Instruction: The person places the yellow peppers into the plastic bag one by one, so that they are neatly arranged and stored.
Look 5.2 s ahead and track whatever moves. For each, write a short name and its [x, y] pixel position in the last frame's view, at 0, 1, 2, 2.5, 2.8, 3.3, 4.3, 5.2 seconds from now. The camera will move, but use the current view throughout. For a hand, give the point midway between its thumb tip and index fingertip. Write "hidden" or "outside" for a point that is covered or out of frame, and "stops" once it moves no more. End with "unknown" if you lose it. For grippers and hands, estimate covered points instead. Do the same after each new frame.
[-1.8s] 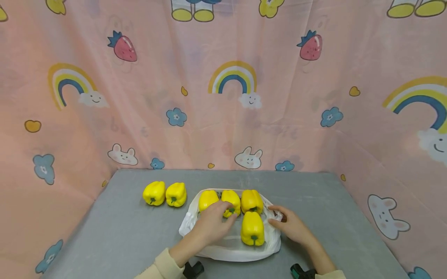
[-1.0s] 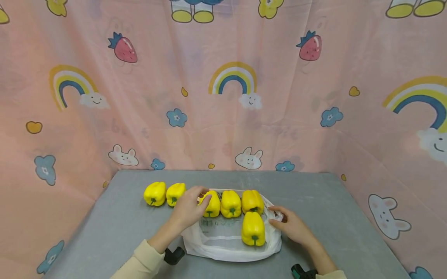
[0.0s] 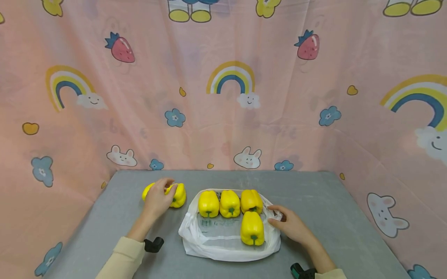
yellow bell pepper: [175, 195] [178, 195] [180, 196] [182, 193] [184, 191] [192, 192] [213, 211] [223, 226]
left hand: [183, 183] [188, 188] [192, 189] [193, 188] [195, 187] [205, 189] [226, 206] [235, 219]

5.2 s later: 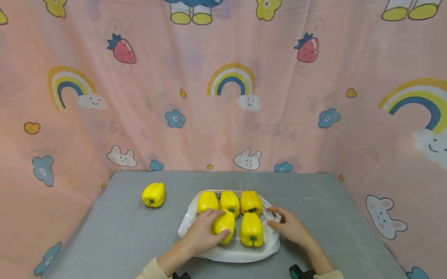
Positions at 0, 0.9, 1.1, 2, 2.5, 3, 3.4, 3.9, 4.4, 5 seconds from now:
left hand: [235, 220] [239, 220] [238, 220] [219, 207] [202, 197] [188, 189] [177, 185] [164, 180] [161, 184] [165, 188]

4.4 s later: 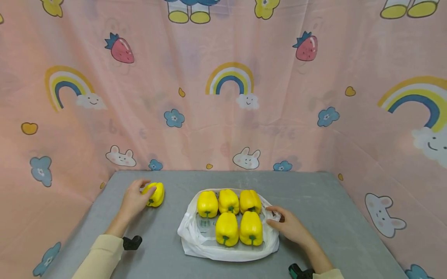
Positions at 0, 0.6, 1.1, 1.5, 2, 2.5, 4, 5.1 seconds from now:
yellow bell pepper: [153, 194] [155, 195] [155, 197] [161, 196] [170, 197] [176, 198] [200, 217] hidden
left hand: [160, 184] [164, 188] [166, 189] [172, 189] [181, 191] [187, 191] [214, 211] unknown

